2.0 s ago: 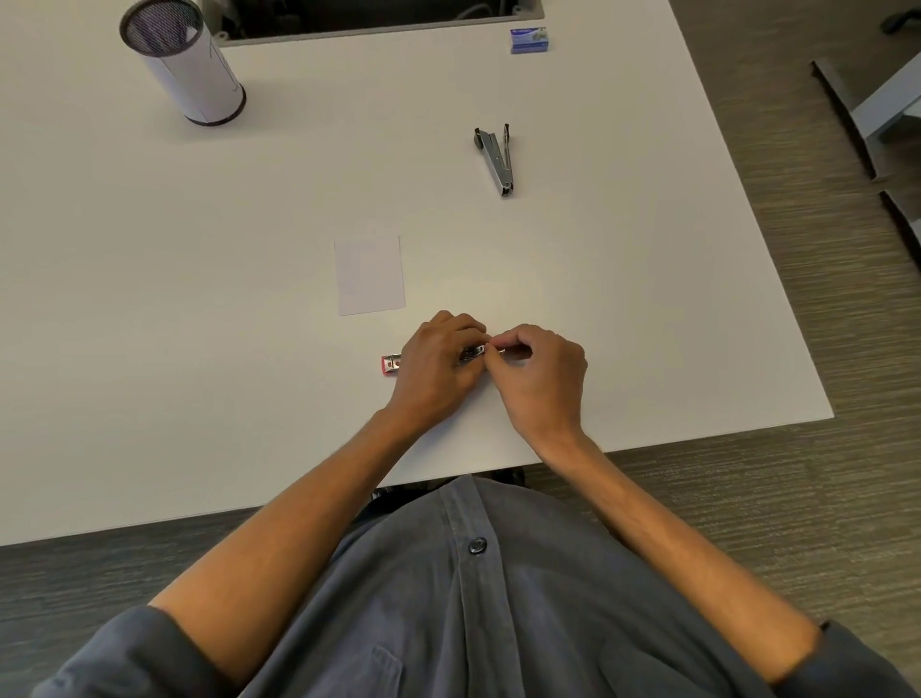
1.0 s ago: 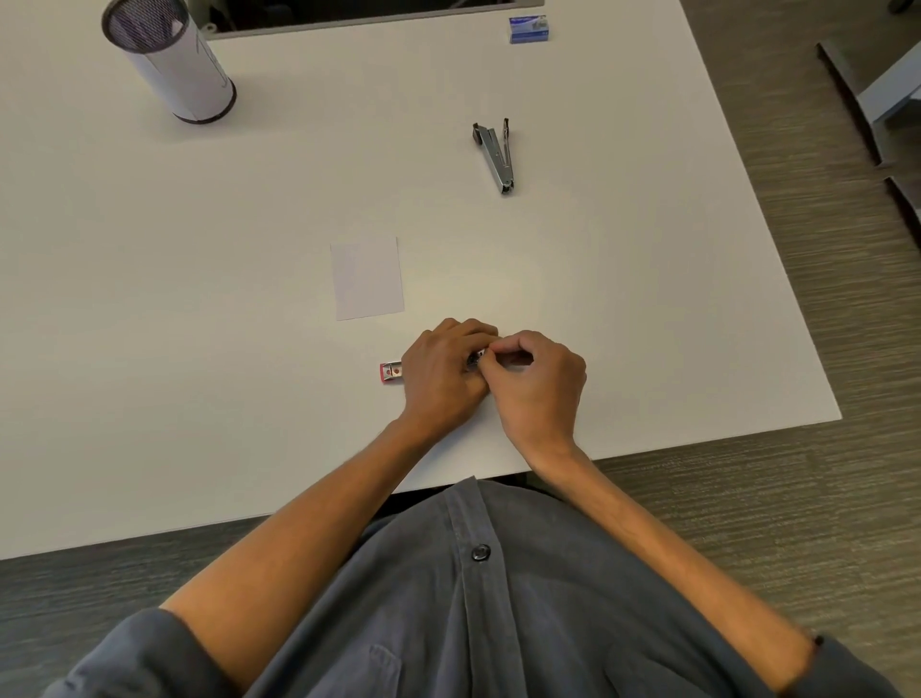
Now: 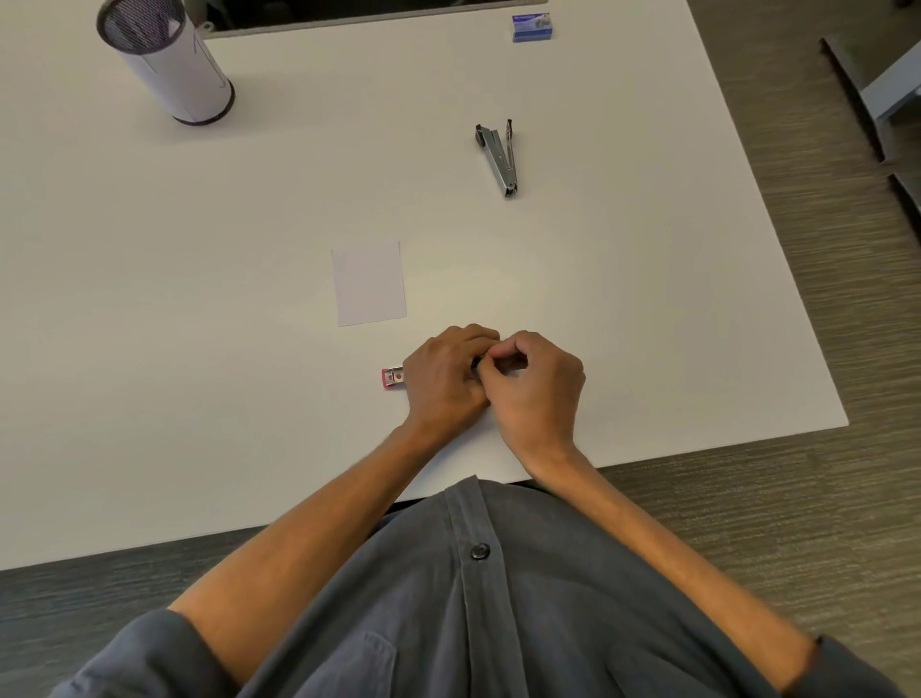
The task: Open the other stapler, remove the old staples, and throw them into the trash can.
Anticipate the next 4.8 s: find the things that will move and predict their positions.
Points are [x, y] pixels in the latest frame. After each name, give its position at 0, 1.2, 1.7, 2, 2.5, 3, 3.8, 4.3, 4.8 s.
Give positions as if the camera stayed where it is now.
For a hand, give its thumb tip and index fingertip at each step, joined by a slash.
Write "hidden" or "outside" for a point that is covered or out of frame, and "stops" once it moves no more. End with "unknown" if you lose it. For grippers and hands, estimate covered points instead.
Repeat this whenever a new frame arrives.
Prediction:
old staples: hidden hidden hidden hidden hidden hidden [492, 354] [489, 322] [400, 249]
left hand: [496, 353]/[504, 353] [497, 357]/[498, 353] [501, 359]/[500, 348] [514, 353]/[504, 343] [490, 357]/[484, 346] [490, 357]/[484, 345] [488, 360]/[484, 346] [451, 362]/[459, 315] [277, 300]/[274, 277]
right hand: [489, 358]/[488, 358] [477, 364]/[480, 363] [492, 374]/[486, 354] [522, 384]/[538, 348] [519, 380]/[541, 345] [504, 370]/[519, 350] [497, 347]/[502, 351] [490, 322]/[495, 323] [406, 255]/[403, 248]

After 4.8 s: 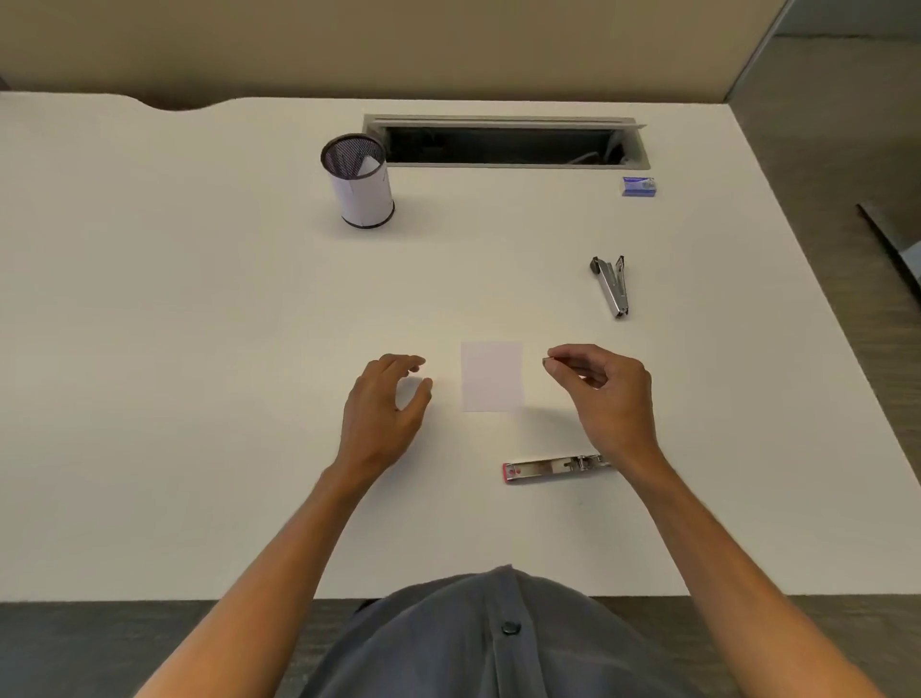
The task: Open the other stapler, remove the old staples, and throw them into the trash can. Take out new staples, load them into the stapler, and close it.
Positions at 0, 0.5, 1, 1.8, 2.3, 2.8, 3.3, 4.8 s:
old staples: [547, 358] [461, 271] [383, 167] [354, 142] hidden hidden hidden hidden
left hand: [422, 383]/[422, 363] [377, 354]/[377, 338] [372, 355]/[373, 340] [375, 359]/[376, 341] [376, 357]/[378, 341] [389, 381]/[383, 349] [405, 374]/[393, 351] [461, 321]/[457, 310]
right hand: [551, 364]/[549, 357] [466, 274]/[465, 268] [386, 167]/[388, 165] [354, 137]/[360, 140] [437, 168]/[435, 172] [530, 266]/[528, 268] [619, 285]/[622, 274] [633, 198]/[642, 176]

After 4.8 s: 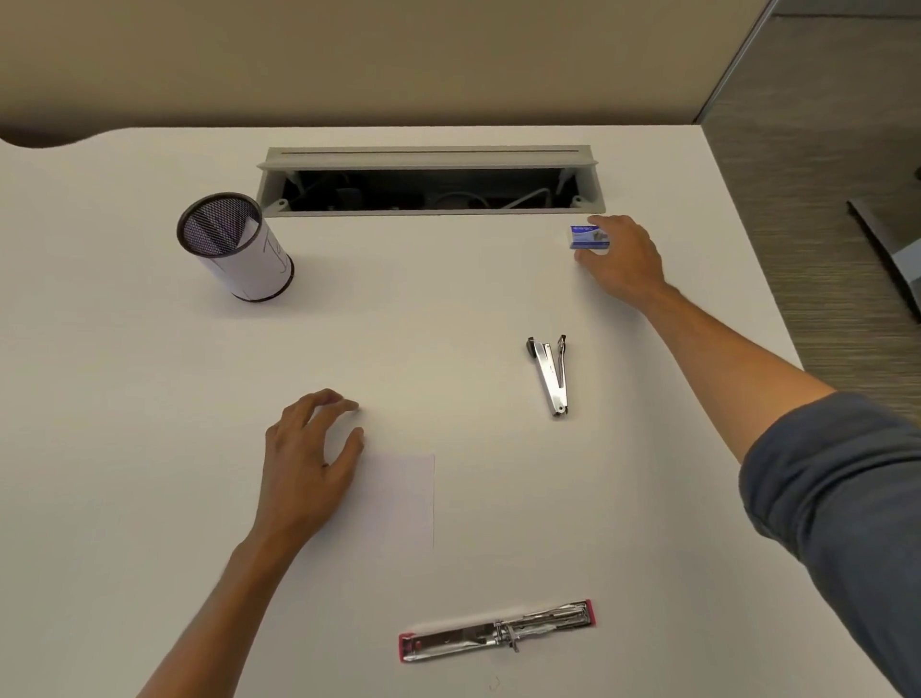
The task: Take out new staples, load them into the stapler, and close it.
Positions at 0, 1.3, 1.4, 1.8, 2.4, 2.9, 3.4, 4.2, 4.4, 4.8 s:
small blue staple box: [590, 237] [544, 381] [539, 422] [521, 570] outside outside outside outside outside outside
left hand: [355, 435]/[356, 413] [413, 481]/[428, 464] [432, 506]/[445, 485] [420, 585]/[466, 548] outside outside outside outside outside outside
right hand: [581, 251]/[592, 221] [542, 407]/[540, 352] [537, 451]/[536, 387] [521, 608]/[522, 516] outside/[518, 692] outside outside outside outside outside

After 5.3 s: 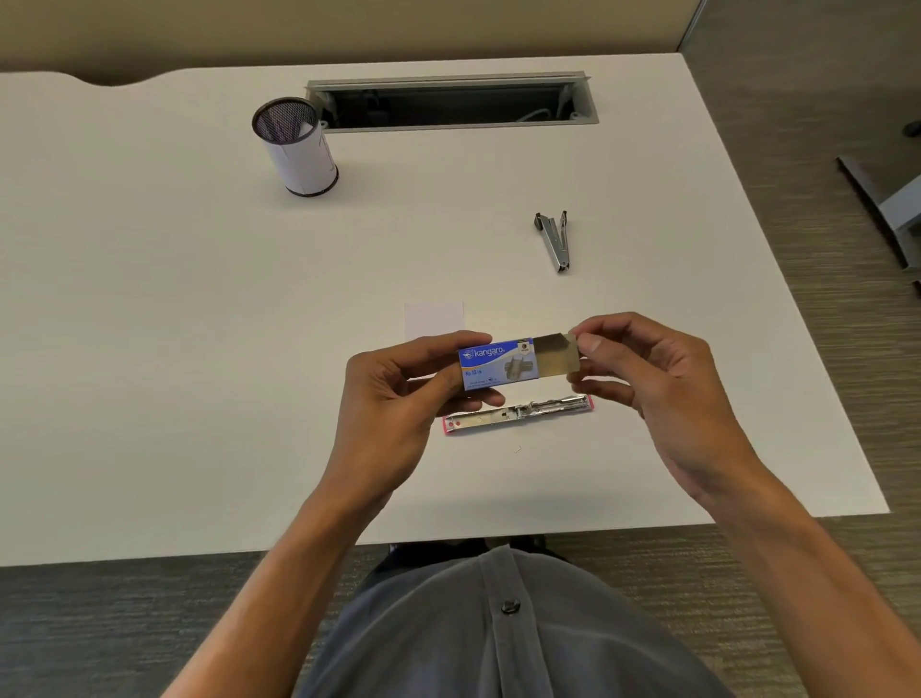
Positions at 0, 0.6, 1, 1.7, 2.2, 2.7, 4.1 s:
small blue staple box: [501, 363] [526, 360] [529, 355] [529, 338] [528, 319] [534, 269] [586, 154]
left hand: [463, 358]/[486, 334] [487, 367]/[511, 333] [512, 389]/[520, 334] [514, 366]/[520, 319] [514, 347]/[518, 303] [508, 308]/[515, 257] [469, 243]/[469, 214]
right hand: [579, 341]/[569, 337] [575, 346]/[569, 341] [572, 340]/[563, 338] [582, 339]/[558, 330] [563, 298]/[551, 319] [508, 271]/[551, 257] [565, 157]/[600, 175]

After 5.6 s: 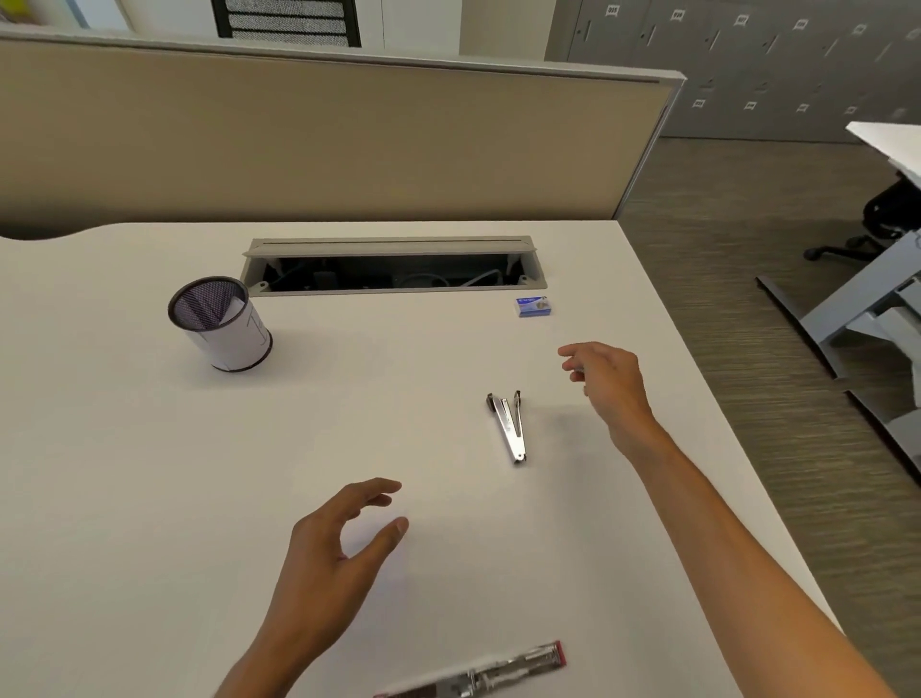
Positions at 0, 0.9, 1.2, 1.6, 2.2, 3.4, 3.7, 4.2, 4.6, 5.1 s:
strip of new staples: hidden [557, 618] [533, 689] outside outside [501, 677] hidden hidden hidden hidden
left hand: [402, 526]/[401, 493] [433, 678]/[439, 635] outside/[473, 674] outside outside [489, 690]/[488, 668] [488, 692]/[487, 664] [482, 681]/[488, 664] [501, 678]/[497, 668] [517, 670]/[500, 661]
right hand: [579, 356]/[557, 354] [559, 628]/[530, 611] [547, 685]/[519, 663] outside/[506, 672] outside [516, 684]/[512, 663] [518, 694]/[513, 642] outside/[539, 665] [560, 697]/[561, 659] outside/[556, 638]

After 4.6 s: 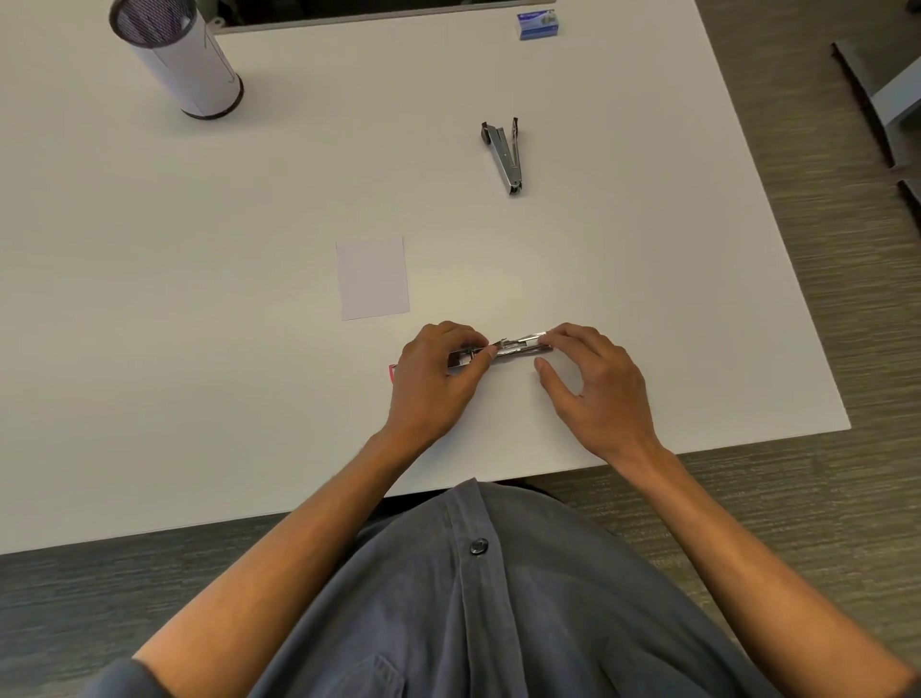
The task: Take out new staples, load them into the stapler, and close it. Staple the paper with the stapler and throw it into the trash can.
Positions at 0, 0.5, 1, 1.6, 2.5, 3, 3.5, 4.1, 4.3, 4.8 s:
metal stapler with pink tips: [473, 355] [474, 355] [465, 359] [483, 349] [477, 358] [471, 382] [461, 377] [471, 361] [465, 359] [466, 339]
left hand: [491, 346]/[489, 344] [505, 343]/[492, 341] [416, 367]/[408, 355] [465, 340]/[461, 321] [493, 382]/[489, 341] [480, 390]/[492, 376] [473, 395]/[482, 368] [358, 329]/[350, 294] [359, 301]/[342, 252] [361, 290]/[352, 234]
right hand: [542, 363]/[545, 340] [538, 364]/[542, 324] [528, 361]/[527, 348] [518, 354]/[521, 337] [475, 381]/[465, 324] [468, 365]/[455, 344] [462, 352]/[440, 337] [458, 331]/[443, 333] [452, 327]/[437, 350] [455, 308]/[440, 328]

